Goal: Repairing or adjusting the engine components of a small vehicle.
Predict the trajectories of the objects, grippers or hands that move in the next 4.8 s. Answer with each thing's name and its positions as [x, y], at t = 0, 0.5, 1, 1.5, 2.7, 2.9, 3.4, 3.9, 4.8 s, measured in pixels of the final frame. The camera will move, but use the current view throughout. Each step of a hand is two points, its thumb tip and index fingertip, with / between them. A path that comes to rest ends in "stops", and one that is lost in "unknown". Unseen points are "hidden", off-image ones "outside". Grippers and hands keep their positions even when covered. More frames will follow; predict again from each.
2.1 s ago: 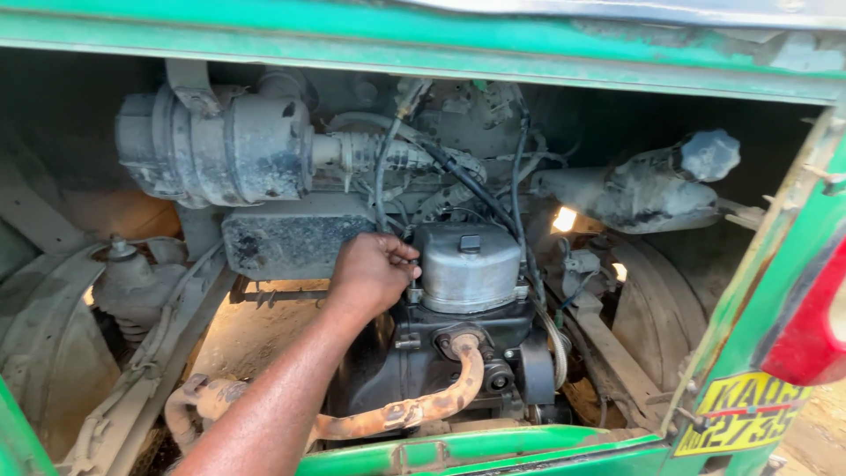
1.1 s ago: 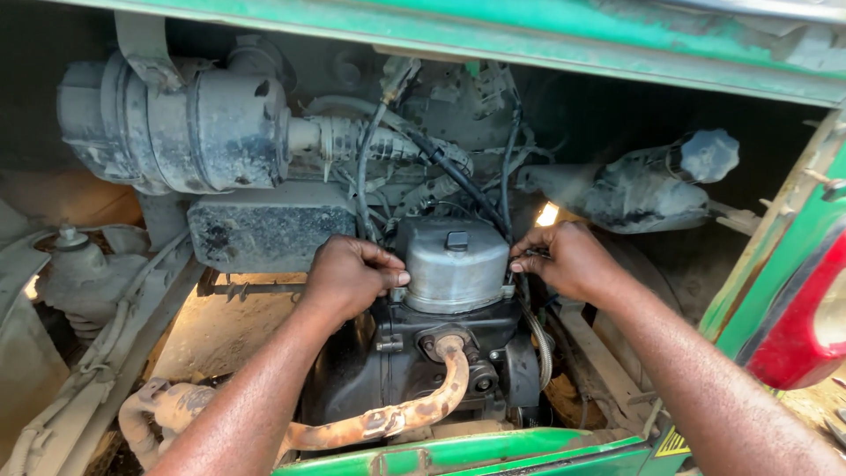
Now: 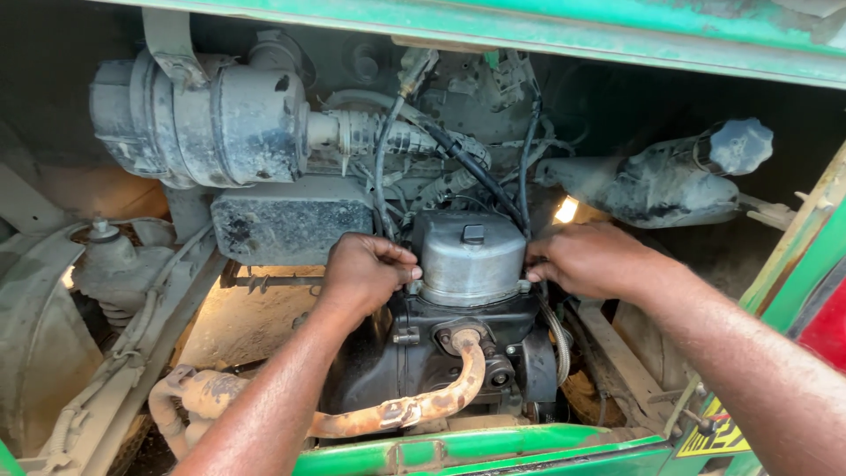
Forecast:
left hand: [417, 274]/[414, 264] [415, 277]/[412, 262] [413, 279]/[409, 265] [415, 280]/[411, 267] [419, 277]/[416, 265] [414, 277]/[417, 266] [361, 249]/[362, 230] [372, 243]/[374, 214] [389, 249]/[392, 244]
right hand: [528, 277]/[526, 261] [522, 274]/[522, 265] [522, 276]/[529, 266] [527, 280]/[522, 265] [527, 291]/[505, 300] [467, 241]/[453, 237] [395, 240]/[392, 226] [393, 253]/[383, 241] [555, 292]/[539, 278]

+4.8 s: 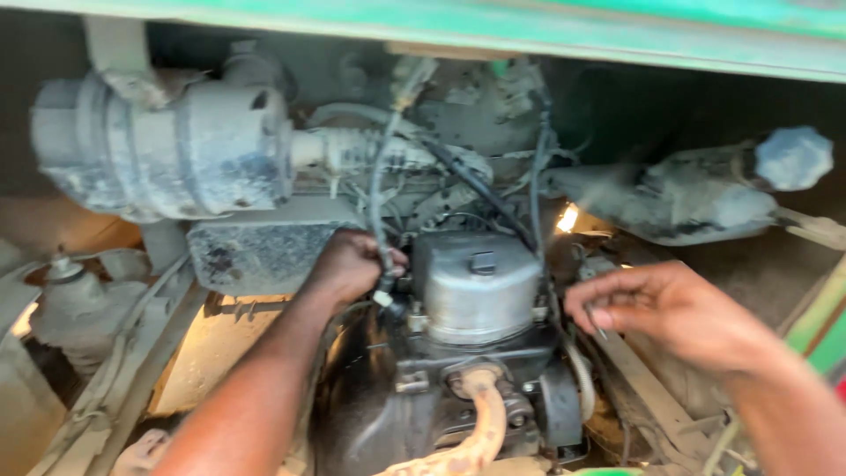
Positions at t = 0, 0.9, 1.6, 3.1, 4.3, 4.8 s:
left hand: [400, 268]/[402, 263] [382, 272]/[389, 263] [393, 276]/[396, 260] stops
right hand: [592, 316]/[571, 299] [521, 253]/[519, 248] [511, 274]/[503, 260] [513, 272]/[501, 240] [515, 263]/[505, 243] [516, 275]/[504, 248]

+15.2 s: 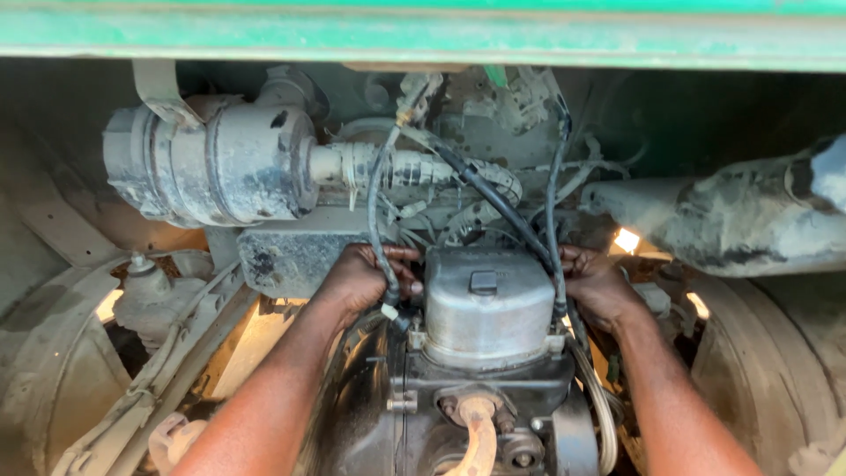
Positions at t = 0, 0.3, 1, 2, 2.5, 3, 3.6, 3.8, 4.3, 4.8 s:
right hand: [544, 283]/[538, 257] [546, 285]/[537, 254] [566, 262]/[565, 238] [558, 323]/[561, 314] [560, 316]/[561, 313] [562, 308]/[573, 304] [565, 338]/[557, 323] [561, 328]/[571, 325] [562, 333]/[583, 328] [562, 331]/[554, 322]

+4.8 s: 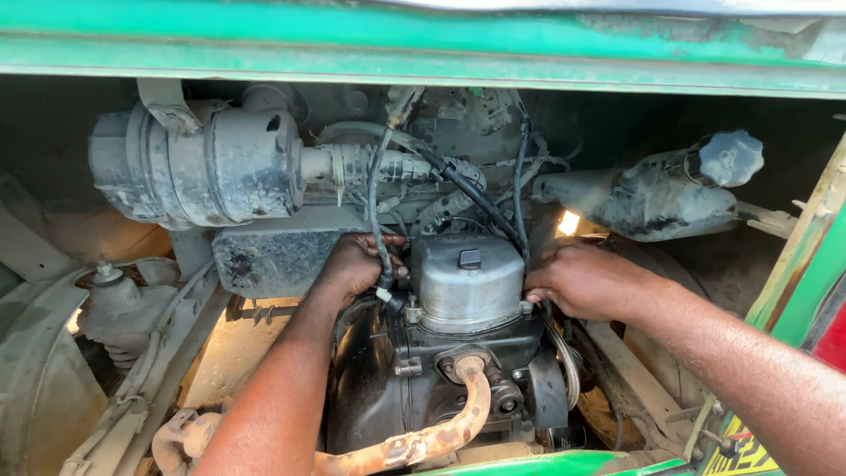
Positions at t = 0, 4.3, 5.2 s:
left hand: [403, 272]/[404, 244] outside outside

